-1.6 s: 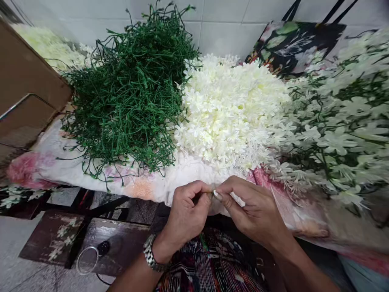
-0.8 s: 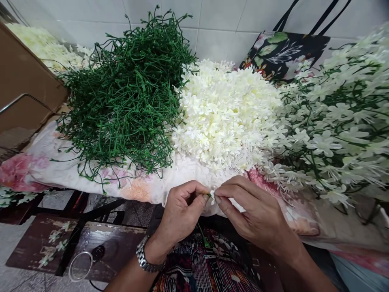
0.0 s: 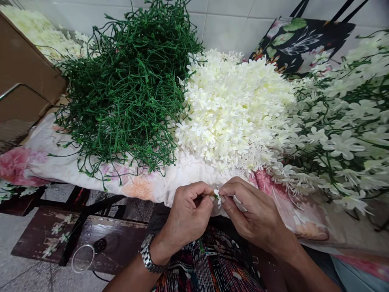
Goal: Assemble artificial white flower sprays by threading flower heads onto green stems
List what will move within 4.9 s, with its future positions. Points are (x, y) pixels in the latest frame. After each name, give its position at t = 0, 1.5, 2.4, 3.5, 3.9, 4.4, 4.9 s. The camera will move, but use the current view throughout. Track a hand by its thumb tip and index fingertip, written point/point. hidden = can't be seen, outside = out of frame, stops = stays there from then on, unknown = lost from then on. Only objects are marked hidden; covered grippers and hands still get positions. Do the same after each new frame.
green forked stem: (213, 195) (214, 197) (209, 197) (215, 206) (206, 185) stops
white flower head: (218, 197) (218, 197) (214, 197) (199, 204) (189, 192) (191, 188) (195, 184)
white flower head: hidden hidden hidden hidden hidden (225, 175) (222, 192)
left hand: (211, 197)/(212, 208) (211, 195)/(215, 205) (209, 194)/(212, 201) (215, 206)/(211, 198) (206, 185)/(210, 187) (207, 180)/(226, 176) (227, 188)/(221, 186)
right hand: (224, 195)/(221, 202) (226, 195)/(220, 202) (225, 199)/(220, 203) (231, 202)/(221, 206) (241, 175)/(236, 178) (243, 172)/(239, 180) (239, 199)/(235, 209)

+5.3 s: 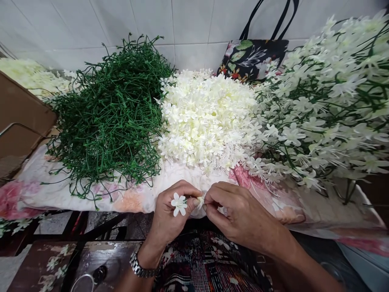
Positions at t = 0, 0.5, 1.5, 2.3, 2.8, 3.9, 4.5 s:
green forked stem: (191, 198) (182, 197) (200, 203) (199, 200) (197, 199) (200, 203) (196, 204)
white flower head: (179, 204) (172, 202) (182, 214) (189, 209) (183, 205) (190, 209) (191, 210)
left hand: (201, 198)/(205, 199) (196, 198)/(196, 200) (198, 203)/(206, 214) (196, 203)/(194, 215) (197, 199)/(192, 213) (195, 210)/(190, 218) (196, 207)/(186, 216)
right hand: (210, 202)/(211, 212) (204, 207)/(200, 196) (214, 200)/(207, 208) (207, 196)/(205, 203) (205, 199)/(200, 196) (206, 199)/(208, 208) (203, 199)/(203, 211)

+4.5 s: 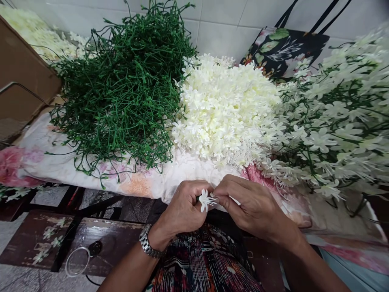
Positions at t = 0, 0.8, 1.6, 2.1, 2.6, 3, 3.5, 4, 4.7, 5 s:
green forked stem: (211, 195) (207, 199) (211, 198) (213, 197) (214, 197) (213, 197) (203, 199) (202, 191) (206, 188) (207, 189)
white flower head: (205, 200) (185, 194) (196, 200) (200, 203) (204, 204) (207, 202) (209, 200) (191, 193) (195, 193) (200, 195)
white flower head: (217, 198) (213, 201) (217, 198) (218, 200) (218, 200) (217, 194) (216, 192) (213, 192) (212, 188) (212, 186)
left hand: (210, 199)/(200, 207) (204, 200)/(204, 213) (210, 197)/(203, 212) (209, 200)/(205, 211) (209, 201)/(211, 213) (207, 203)/(208, 212) (207, 200)/(205, 206) (214, 192)/(198, 205) (209, 191)/(197, 202) (206, 192)/(198, 203)
right hand: (220, 192)/(217, 204) (222, 205)/(218, 197) (222, 196)/(221, 205) (224, 195)/(220, 203) (224, 195)/(221, 202) (224, 193)/(222, 203) (224, 191)/(219, 200) (225, 193)/(215, 193) (221, 188)/(213, 193) (222, 189)/(214, 197)

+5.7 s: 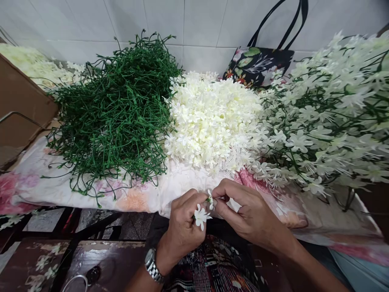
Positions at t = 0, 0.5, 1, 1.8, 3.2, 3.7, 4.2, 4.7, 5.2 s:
green forked stem: (207, 200) (206, 200) (203, 201) (195, 202) hidden hidden outside outside hidden
white flower head: (201, 217) (202, 214) (190, 208) (181, 209) hidden hidden hidden hidden hidden
white flower head: (210, 199) (207, 198) (207, 201) (204, 202) (368, 113) hidden hidden hidden hidden
white flower head: hidden hidden hidden hidden hidden hidden hidden (209, 182) (199, 188)
left hand: (202, 205)/(205, 217) (200, 207)/(201, 217) (202, 199)/(195, 217) (203, 199)/(198, 217) (200, 201)/(205, 179) (197, 194)/(207, 193) (210, 172)/(214, 176) (198, 182)/(200, 193) (195, 189)/(195, 200)
right hand: (219, 197)/(216, 204) (214, 196)/(210, 204) (216, 201)/(210, 208) (224, 204)/(216, 204) (328, 140)/(331, 145) unknown

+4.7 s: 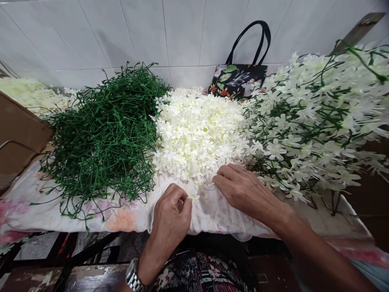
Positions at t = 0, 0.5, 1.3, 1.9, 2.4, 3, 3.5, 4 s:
white flower head: (194, 197) (184, 204) (194, 208) (196, 219) (198, 217) (198, 207) (199, 208) (204, 203)
green forked stem: hidden hidden hidden hidden hidden (113, 184) (98, 190) (181, 209)
left hand: (184, 198)/(185, 209) (180, 206)/(180, 217) (185, 211)/(195, 218) (191, 213)/(194, 217) (190, 214)/(197, 223) (112, 192)/(126, 186) (99, 193)/(109, 188) (174, 216)/(189, 213)
right hand: (226, 179)/(222, 189) (226, 193)/(221, 198) (204, 206)/(199, 215) (204, 216)/(201, 224) (198, 218)/(193, 215) (203, 209)/(201, 210) (202, 212)/(200, 211) (208, 202)/(207, 208)

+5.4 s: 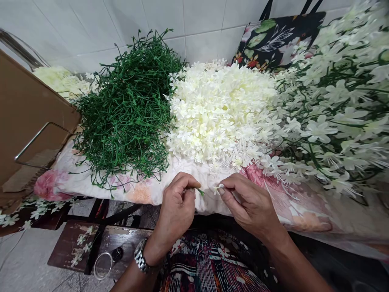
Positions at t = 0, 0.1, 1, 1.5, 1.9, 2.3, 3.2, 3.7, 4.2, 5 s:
white flower head: (217, 188) (217, 189) (213, 196) (212, 189) (212, 187) (212, 186) (208, 191) (209, 192) (169, 187) (172, 222)
green forked stem: (201, 191) (200, 190) (208, 195) (207, 190) (208, 189) (208, 188) (204, 190) (206, 189) (181, 206) (176, 195)
left hand: (192, 191)/(201, 192) (196, 190)/(203, 192) (205, 194)/(209, 199) (205, 189)/(208, 196) (206, 189)/(209, 198) (206, 188)/(210, 200) (204, 187)/(205, 195) (207, 191)/(207, 199) (173, 189)/(167, 187) (194, 184)/(193, 190)
right hand: (224, 187)/(220, 193) (223, 187)/(220, 193) (220, 195)/(216, 203) (216, 189)/(213, 196) (214, 188)/(212, 195) (213, 186)/(213, 195) (215, 190)/(209, 195) (216, 190)/(210, 196) (205, 211)/(199, 213) (221, 168)/(219, 171)

